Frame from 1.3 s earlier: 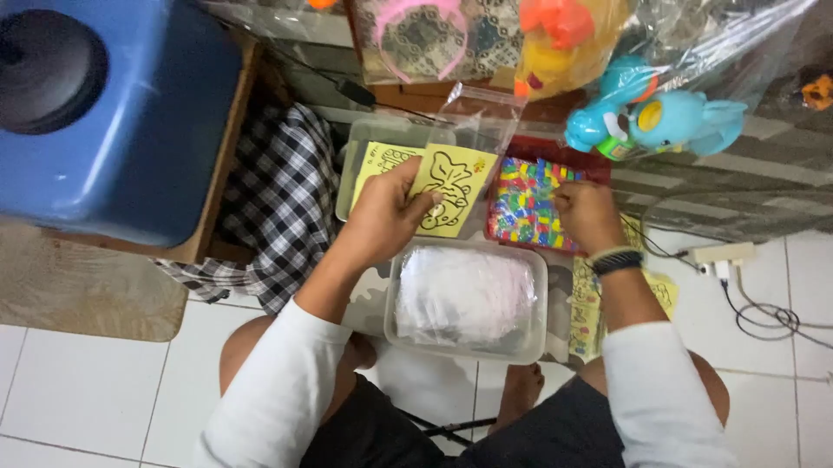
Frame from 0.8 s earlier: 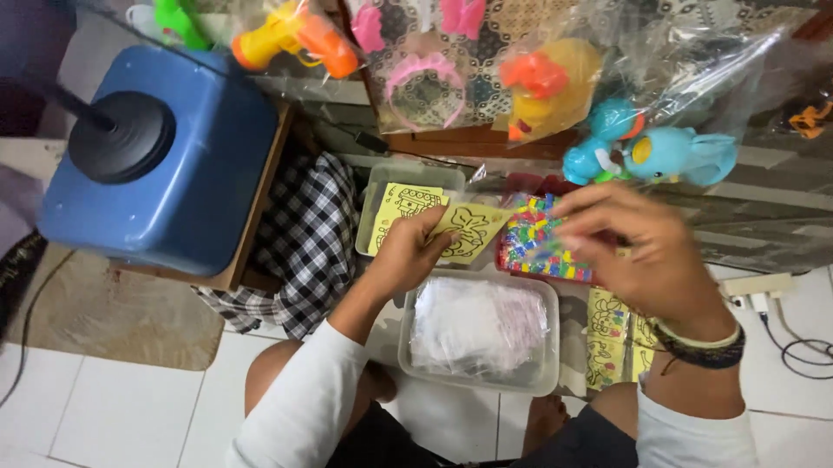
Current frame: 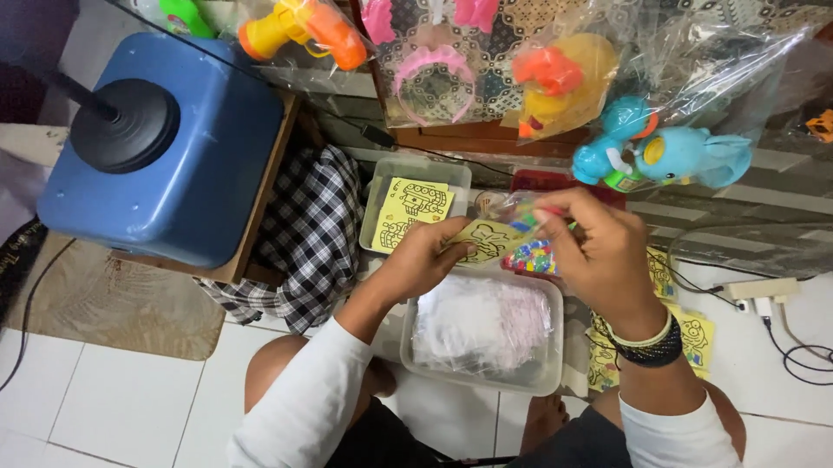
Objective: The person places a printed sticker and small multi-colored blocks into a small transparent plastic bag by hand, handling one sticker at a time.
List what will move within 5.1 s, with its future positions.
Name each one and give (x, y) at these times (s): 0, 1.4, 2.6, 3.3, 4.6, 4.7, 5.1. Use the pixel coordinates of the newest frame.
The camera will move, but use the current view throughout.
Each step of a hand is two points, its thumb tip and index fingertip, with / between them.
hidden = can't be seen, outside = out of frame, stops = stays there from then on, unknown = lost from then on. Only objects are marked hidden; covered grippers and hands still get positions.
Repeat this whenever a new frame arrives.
clear plastic bag with yellow fish sticker: (492, 237) (414, 173) (506, 217) (502, 234) (493, 244) (488, 245) (482, 231)
small packet of colored blocks: (531, 220) (406, 198) (493, 233) (497, 251) (494, 263) stops
thin wooden stick: hidden hidden (610, 196) (521, 209) hidden hidden hidden
left hand: (465, 250)/(480, 236) (402, 197)/(403, 172) (479, 231)/(486, 219) (486, 247)/(491, 242) (478, 229)/(485, 227) (475, 224)/(481, 228) (472, 217)/(478, 212)
right hand: (536, 213)/(531, 209) (502, 212)/(522, 186) (641, 196)/(672, 189) (533, 220)/(532, 210) (515, 241)/(516, 236) (516, 235)/(515, 223) (508, 224)/(509, 221)

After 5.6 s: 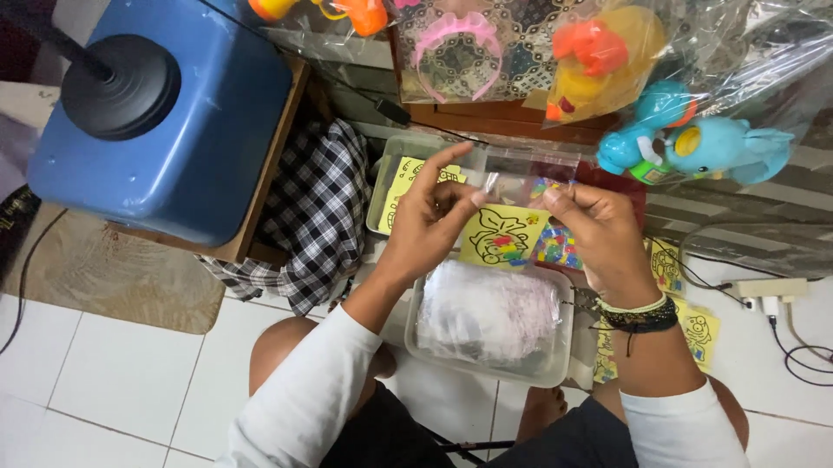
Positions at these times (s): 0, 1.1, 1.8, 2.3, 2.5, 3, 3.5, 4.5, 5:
clear plastic bag with yellow fish sticker: (505, 231) (488, 223) (485, 230) (490, 227) (511, 228) (789, 310) (711, 377) (678, 370) (678, 370)
small packet of colored blocks: (508, 247) (489, 233) (489, 240) (502, 242) (523, 243) (777, 330) (703, 390) (664, 381) hidden
left hand: (476, 199)/(467, 145) (469, 208)/(477, 184) (464, 203)/(462, 199) (463, 194)/(463, 198) (481, 198)/(478, 195) (468, 307)/(474, 280) (446, 334)/(451, 299) (448, 342)/(447, 302) (453, 312)/(453, 293)
right hand: (548, 195)/(536, 209) (521, 212)/(525, 189) (520, 208)/(519, 206) (525, 213)/(534, 193) (543, 209)/(554, 194) (832, 314)/outside (731, 380)/(736, 376) (701, 388)/(708, 396) (689, 384)/(697, 400)

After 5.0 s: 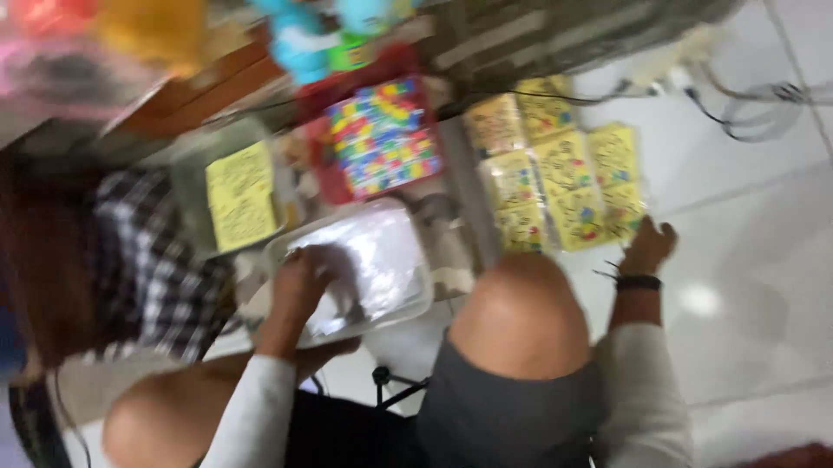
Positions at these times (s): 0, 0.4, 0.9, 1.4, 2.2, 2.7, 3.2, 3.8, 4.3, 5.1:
small clear plastic bag: hidden hidden (343, 250) (350, 250) (301, 255) (196, 226) (178, 210) (183, 213) (191, 211) (57, 199)
yellow tank sticker: (238, 173) (238, 173) (238, 173) (238, 173) (238, 173) (238, 173) (238, 173) (238, 173) (238, 173) (220, 183)
left hand: (335, 274)/(330, 256) (328, 269)/(331, 261) (327, 277)/(329, 273) (341, 276)/(339, 270) (322, 290)/(283, 227) (219, 242)/(232, 230) (198, 234)/(204, 224) (195, 232)/(210, 220) (201, 238)/(206, 224) (69, 219)/(57, 205)
right hand: (651, 211)/(670, 223) (602, 124)/(614, 110) (370, 238)/(363, 216) (375, 242)/(367, 227) (317, 221)/(313, 215) (172, 211)/(146, 162) (179, 232)/(153, 198) (191, 231)/(164, 186) (194, 217)/(191, 209) (254, 167)/(252, 169)

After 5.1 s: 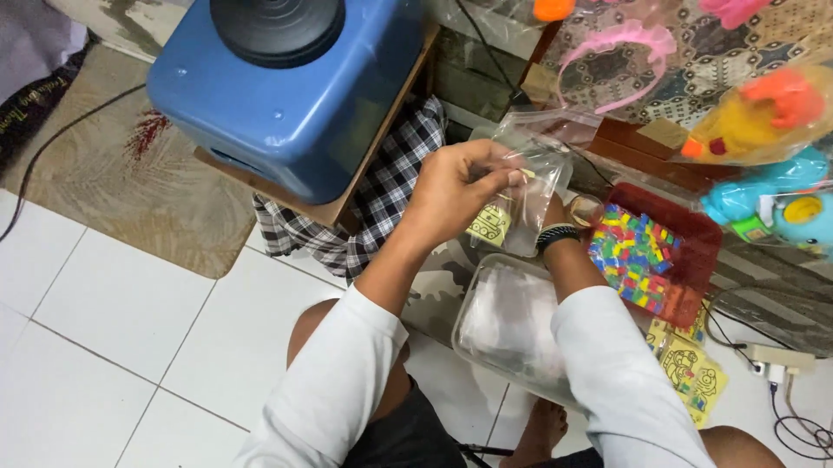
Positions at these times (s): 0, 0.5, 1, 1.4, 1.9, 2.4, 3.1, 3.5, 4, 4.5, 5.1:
small clear plastic bag: (536, 162) (555, 163) (609, 247) (619, 292) (599, 288) (609, 286) (576, 254) (584, 249) (601, 242) (611, 264) (617, 273)
yellow tank sticker: (530, 203) (556, 219) (762, 247) (677, 237) (648, 262) (582, 289) (554, 256) (561, 253) (575, 249) (583, 264) (592, 274)
small packet of colored blocks: hidden hidden hidden hidden hidden hidden hidden hidden (675, 249) (701, 281) (687, 269)
left hand: (521, 180)/(523, 162) (538, 190)/(538, 177) (586, 260)/(587, 253) (607, 287)/(614, 273) (593, 290)/(603, 270) (601, 286)/(605, 277) (563, 266)/(566, 250) (566, 260)/(574, 238) (575, 256)/(580, 247) (584, 271)/(592, 263) (587, 280)/(606, 270)
right hand: (526, 199)/(513, 194) (567, 245)/(573, 226) (785, 279)/outside (722, 271)/(763, 237) (705, 270)/(722, 233) (630, 293)/(642, 275) (686, 257)/(683, 259) (614, 266)/(620, 242) (692, 256)/(692, 243) (698, 301)/(695, 294) (700, 261)/(704, 260)

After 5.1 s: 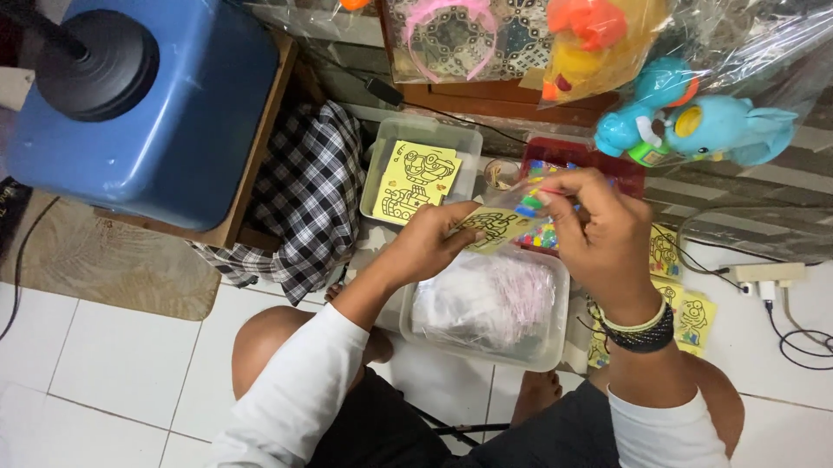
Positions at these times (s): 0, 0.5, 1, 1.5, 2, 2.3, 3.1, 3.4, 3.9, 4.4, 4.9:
small clear plastic bag: (498, 222) (498, 225) (501, 227) (495, 226) (432, 143) (427, 143) (440, 150) (482, 175) (524, 205) (520, 210) (509, 218)
yellow tank sticker: (492, 229) (493, 230) (498, 234) (493, 233) (430, 154) (424, 153) (437, 161) (476, 185) (515, 214) (514, 219) (507, 223)
small packet of colored blocks: (531, 203) (535, 202) (524, 219) (512, 238) (441, 165) (432, 165) (444, 175) (478, 199) (518, 226) (510, 232) (510, 237)
thin wooden stick: hidden hidden hidden hidden hidden hidden hidden (583, 170) (579, 181) (546, 191) hidden
left hand: (473, 236)/(488, 222) (475, 237)/(490, 223) (483, 243)/(494, 232) (484, 242)/(492, 230) (421, 161)/(424, 140) (413, 160)/(414, 138) (421, 165)/(428, 139) (459, 188)/(467, 170) (502, 219)/(509, 215) (497, 228)/(511, 223) (498, 230)/(507, 220)
right hand: (541, 192)/(542, 190) (552, 187)/(554, 186) (533, 205)/(533, 188) (527, 222)/(522, 199) (534, 175)/(531, 168) (503, 167)/(516, 157) (520, 168)/(524, 159) (616, 164)/(636, 159) (593, 178)/(606, 174) (562, 183)/(574, 167) (524, 197)/(522, 196)

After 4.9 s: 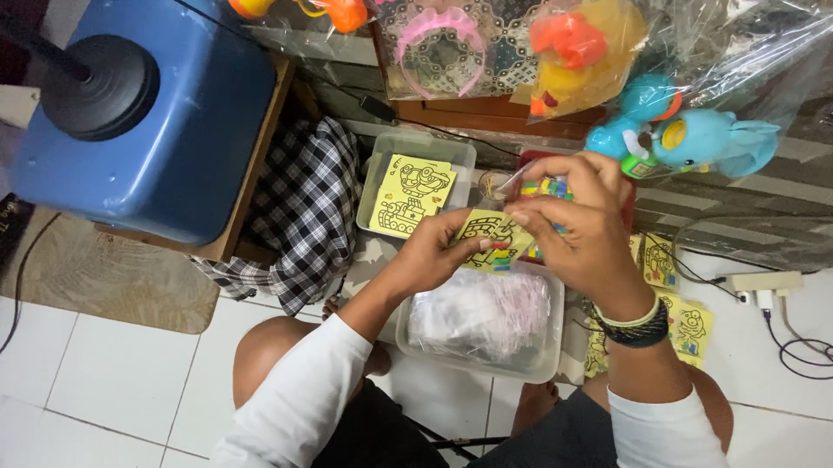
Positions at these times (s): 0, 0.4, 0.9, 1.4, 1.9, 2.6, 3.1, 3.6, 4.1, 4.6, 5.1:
small clear plastic bag: (497, 235) (497, 237) (485, 236) (478, 226) (483, 233) (465, 222) (463, 228) (464, 230) (473, 221) (528, 217) (777, 308)
yellow tank sticker: (496, 241) (495, 241) (481, 244) (473, 236) (480, 243) (464, 224) (462, 228) (463, 230) (472, 221) (527, 216) (776, 308)
small packet of colored blocks: (498, 254) (503, 254) (491, 255) (486, 245) (491, 254) (474, 234) (471, 238) (476, 242) (487, 235) (548, 235) (789, 329)
left hand: (488, 246)/(497, 237) (488, 249)/(496, 241) (472, 220)/(475, 224) (464, 207)/(470, 195) (453, 202)/(438, 148) (456, 207)/(461, 189) (454, 212)/(458, 194) (448, 209)/(445, 202) (442, 212)/(435, 209) (478, 238)/(477, 206) (447, 324)/(462, 290)
right hand: (510, 216)/(508, 215) (528, 226)/(537, 222) (511, 235)/(508, 202) (510, 219)/(509, 221) (522, 200)/(512, 218) (509, 213)/(541, 147) (499, 217)/(496, 202) (503, 214)/(502, 212) (502, 215)/(509, 195) (561, 208)/(574, 194) (823, 318)/outside

